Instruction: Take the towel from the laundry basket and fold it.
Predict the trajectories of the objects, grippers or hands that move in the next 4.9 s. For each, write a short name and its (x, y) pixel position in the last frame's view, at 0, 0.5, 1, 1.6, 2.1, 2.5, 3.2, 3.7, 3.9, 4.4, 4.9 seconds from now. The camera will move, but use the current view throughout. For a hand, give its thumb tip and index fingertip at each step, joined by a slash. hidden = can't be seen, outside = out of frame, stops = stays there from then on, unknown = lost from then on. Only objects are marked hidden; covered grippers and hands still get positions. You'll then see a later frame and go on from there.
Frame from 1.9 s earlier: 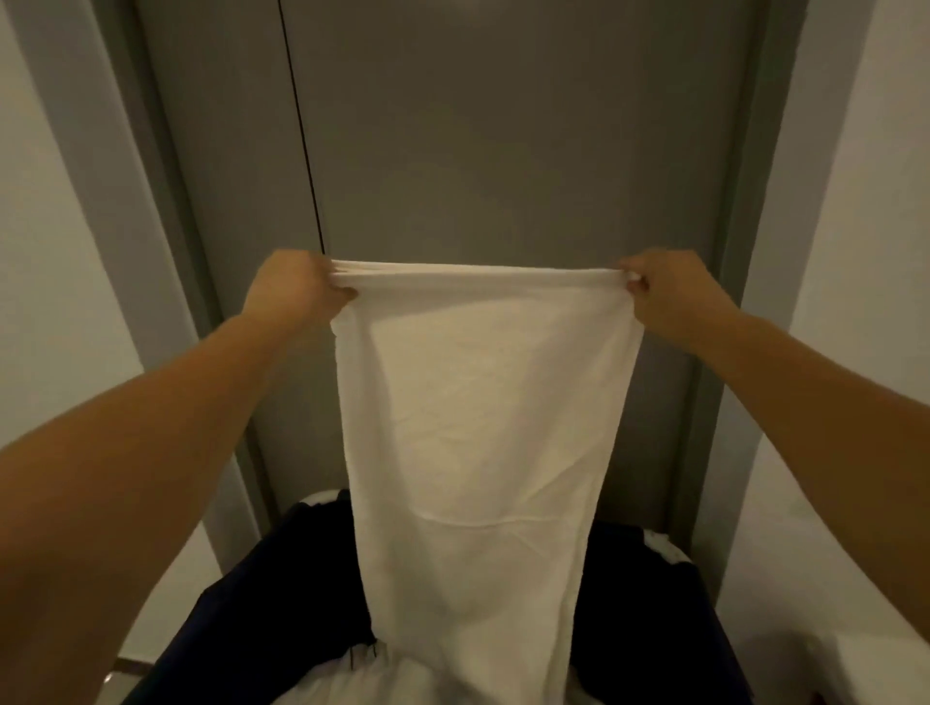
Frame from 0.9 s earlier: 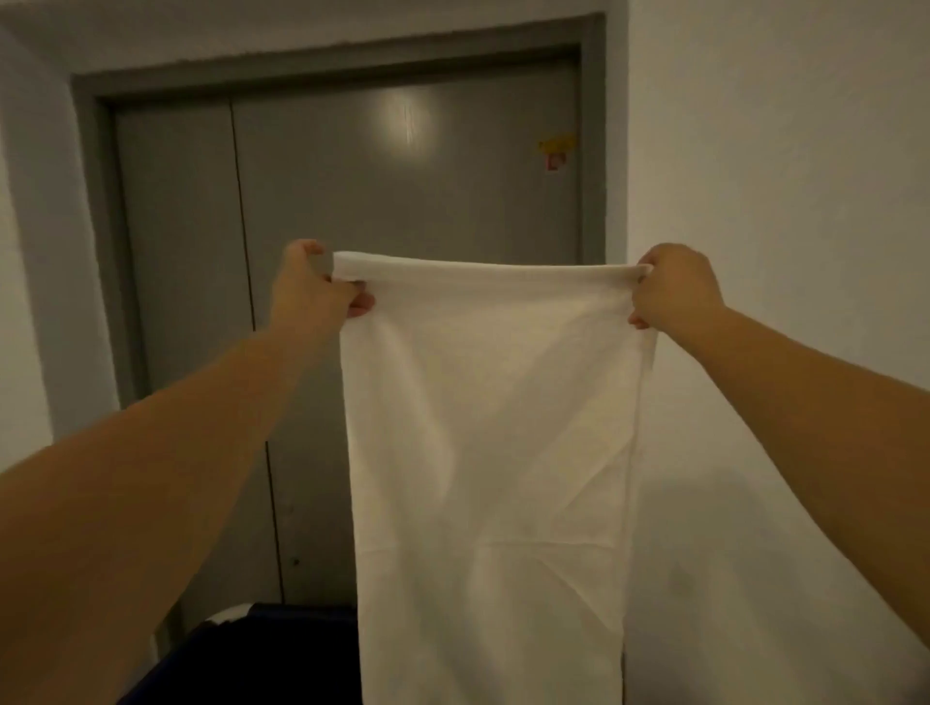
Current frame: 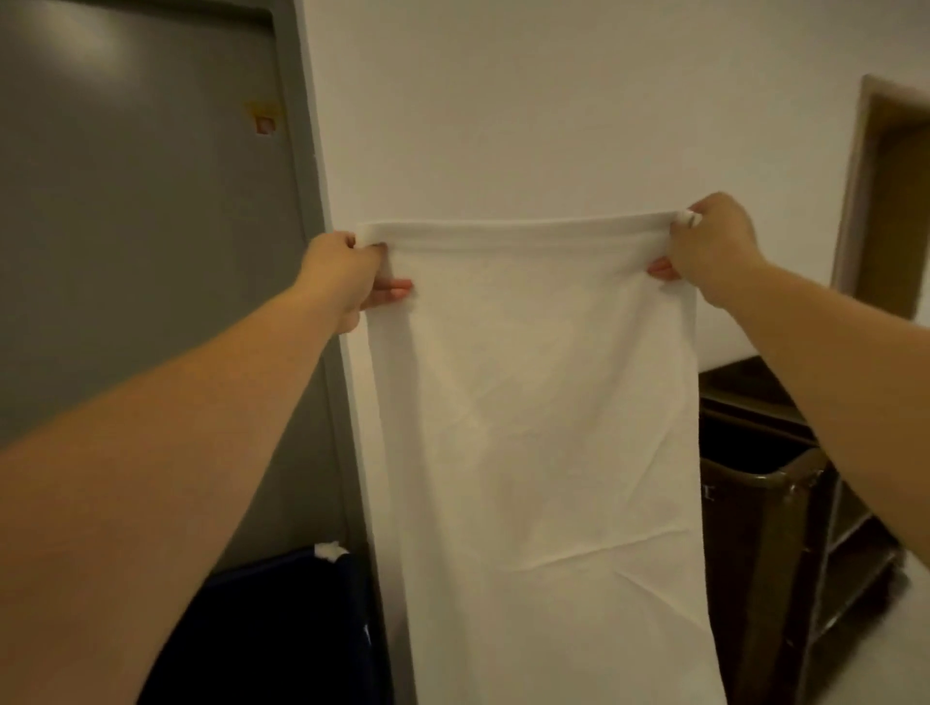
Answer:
white towel: (541, 465) (642, 470) (622, 439) (591, 434) (531, 472) (536, 506) (552, 555) (539, 572) (539, 585) (535, 600) (536, 597)
left hand: (380, 244)/(382, 249) (488, 300)/(493, 298) (511, 303)/(509, 300) (489, 319)/(491, 315) (443, 395)/(444, 389) (454, 456)/(456, 449) (509, 615)/(518, 604) (545, 600)/(517, 585) (550, 625)/(519, 605) (492, 562)/(475, 549) (488, 584)/(446, 585)
right hand: (678, 226)/(680, 221) (715, 262)/(709, 268) (691, 283)/(684, 289) (630, 300)/(623, 304) (554, 376)/(553, 375) (559, 432)/(557, 429) (618, 555)/(612, 553) (565, 587)/(555, 571) (572, 613)/(562, 585) (510, 560)/(507, 538) (556, 563)/(572, 544)

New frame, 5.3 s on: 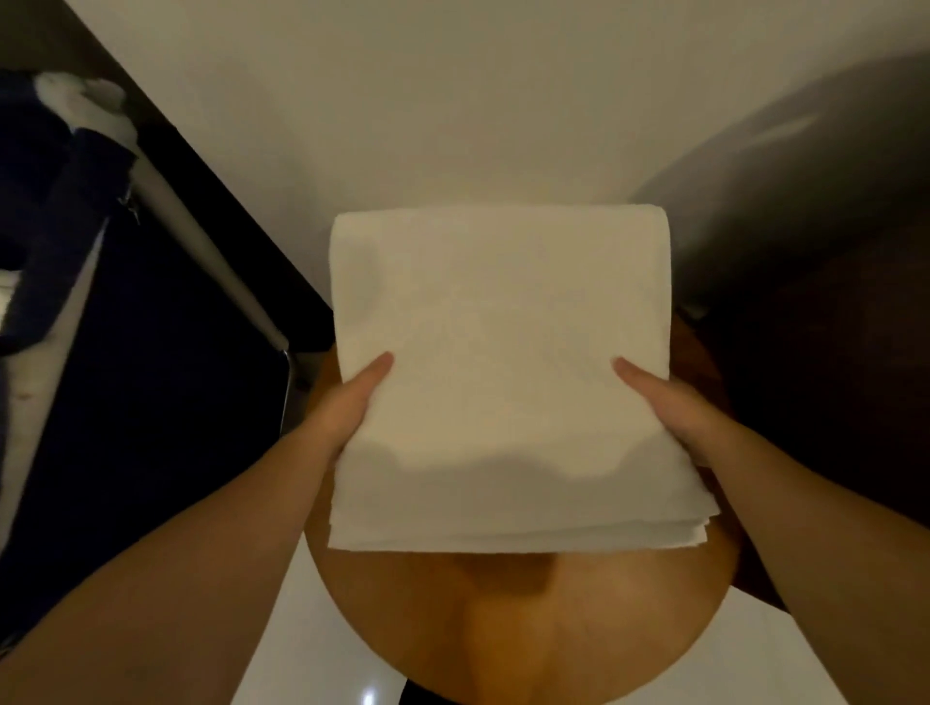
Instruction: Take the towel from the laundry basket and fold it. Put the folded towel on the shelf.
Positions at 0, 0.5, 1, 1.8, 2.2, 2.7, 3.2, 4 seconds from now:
white towel: (506, 381) (509, 379) (512, 406) outside hidden hidden hidden hidden
left hand: (396, 353)/(382, 351) (404, 351)/(381, 334) (405, 386)/(382, 352) outside unknown
right hand: (611, 365)/(612, 375) (607, 366)/(607, 374) (615, 410)/(632, 382) outside unknown

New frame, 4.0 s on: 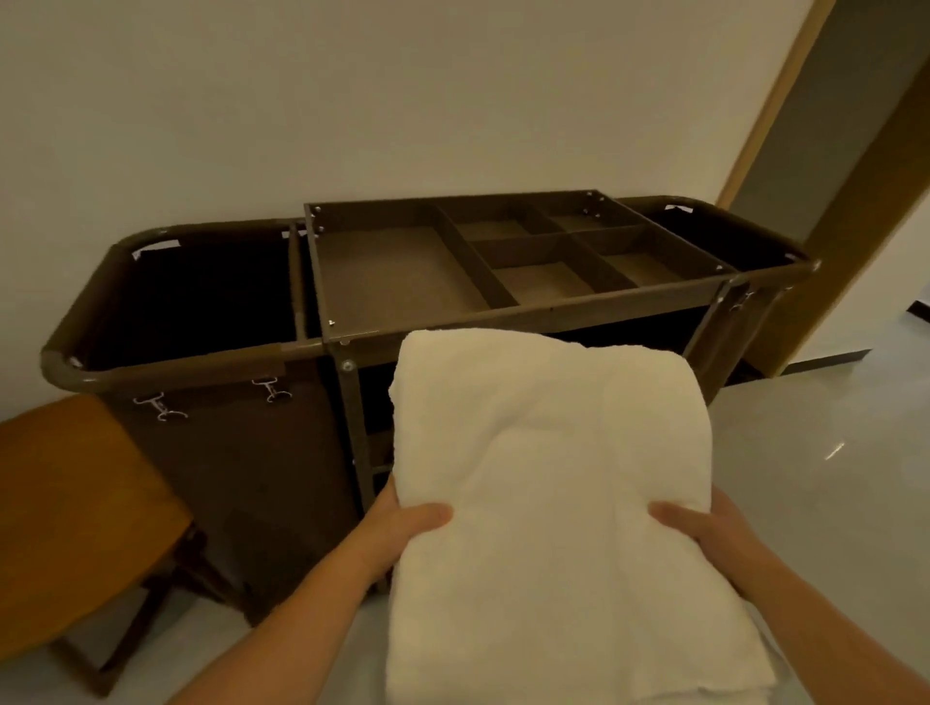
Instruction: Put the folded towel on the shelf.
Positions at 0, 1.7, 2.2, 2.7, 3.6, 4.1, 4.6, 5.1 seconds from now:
white towel: (555, 520) hidden (541, 464) (530, 460) (519, 449) (523, 467) (503, 451) (494, 422)

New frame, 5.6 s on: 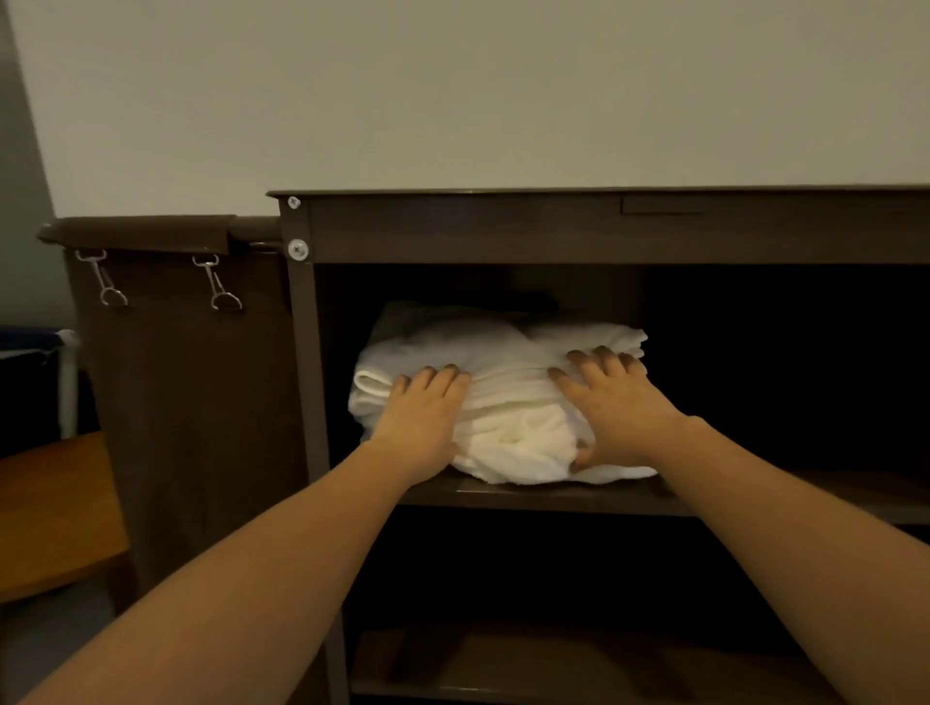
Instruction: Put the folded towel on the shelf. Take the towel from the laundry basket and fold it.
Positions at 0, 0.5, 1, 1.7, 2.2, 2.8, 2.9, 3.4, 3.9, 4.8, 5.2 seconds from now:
white towel: (501, 400) outside outside hidden hidden hidden hidden hidden hidden hidden hidden
left hand: (461, 435)/(470, 367) (338, 144)/(363, 128) outside unknown
right hand: (562, 465)/(549, 364) (423, 53)/(431, 106) outside outside outside outside outside outside outside outside outside

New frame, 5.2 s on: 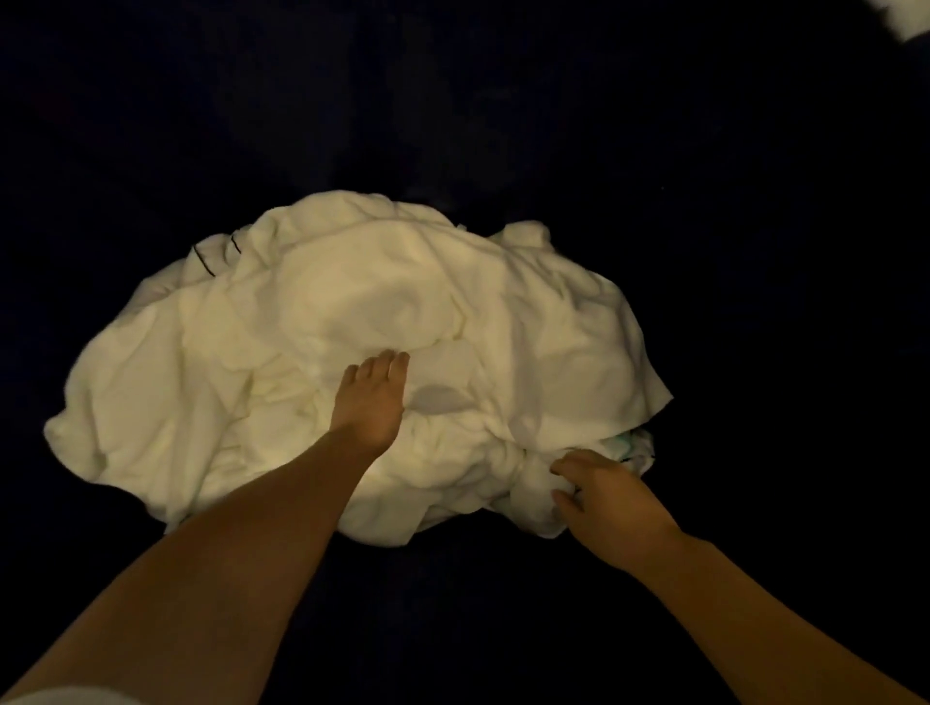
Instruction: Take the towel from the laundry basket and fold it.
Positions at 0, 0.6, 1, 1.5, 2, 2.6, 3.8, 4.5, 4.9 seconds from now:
white towel: (385, 342) (417, 352) (492, 495) outside hidden hidden hidden hidden hidden
left hand: (392, 408)/(393, 362) (473, 421)/(474, 412) (629, 567)/(600, 492) (473, 539)/(481, 437) unknown
right hand: (555, 490)/(554, 475) (566, 488)/(561, 426) (705, 551)/(657, 514) unknown

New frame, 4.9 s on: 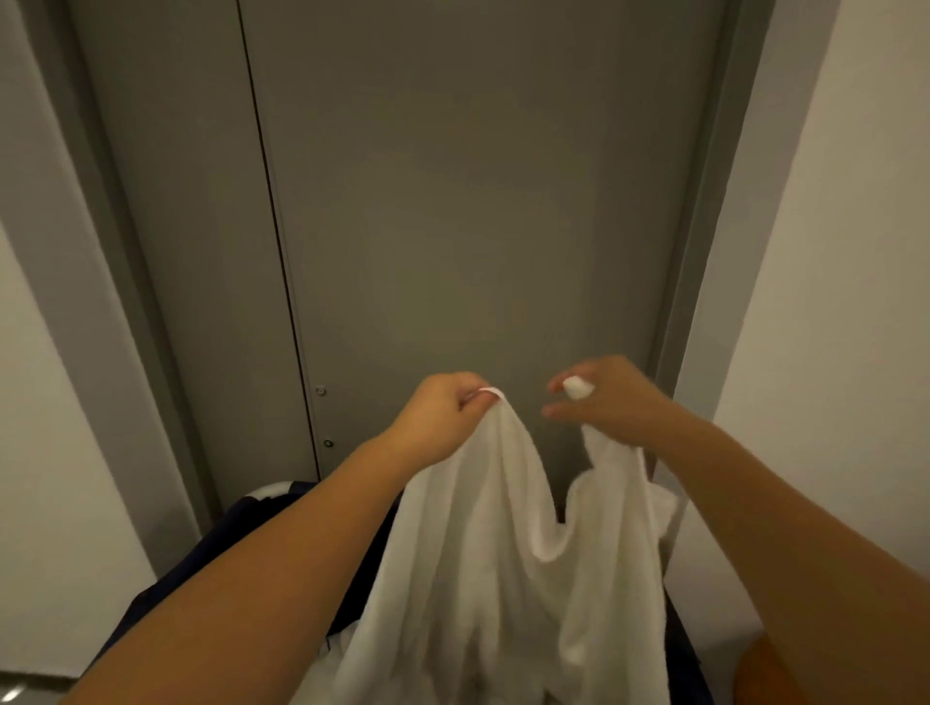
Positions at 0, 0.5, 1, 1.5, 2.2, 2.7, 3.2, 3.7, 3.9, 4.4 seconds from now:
white towel: (516, 574) (504, 564) (502, 576) (482, 602) (508, 589) (499, 597) (495, 591) (506, 591) stops
left hand: (488, 390)/(477, 415) (466, 449)/(460, 460) (380, 511)/(369, 522) (451, 451)/(448, 464) (484, 479)/(474, 474) (469, 429)/(474, 433) (488, 438)/(481, 459) (508, 441)/(512, 449) (503, 434)/(519, 438) (498, 438)/(516, 434)
right hand: (542, 409)/(548, 395) (541, 377)/(543, 398) (591, 378)/(595, 400) (508, 440)/(523, 439) (514, 458)/(512, 467) (553, 456)/(539, 449) (555, 507)/(513, 491) (507, 446)/(520, 463) (514, 428)/(527, 452) (521, 420)/(528, 445)

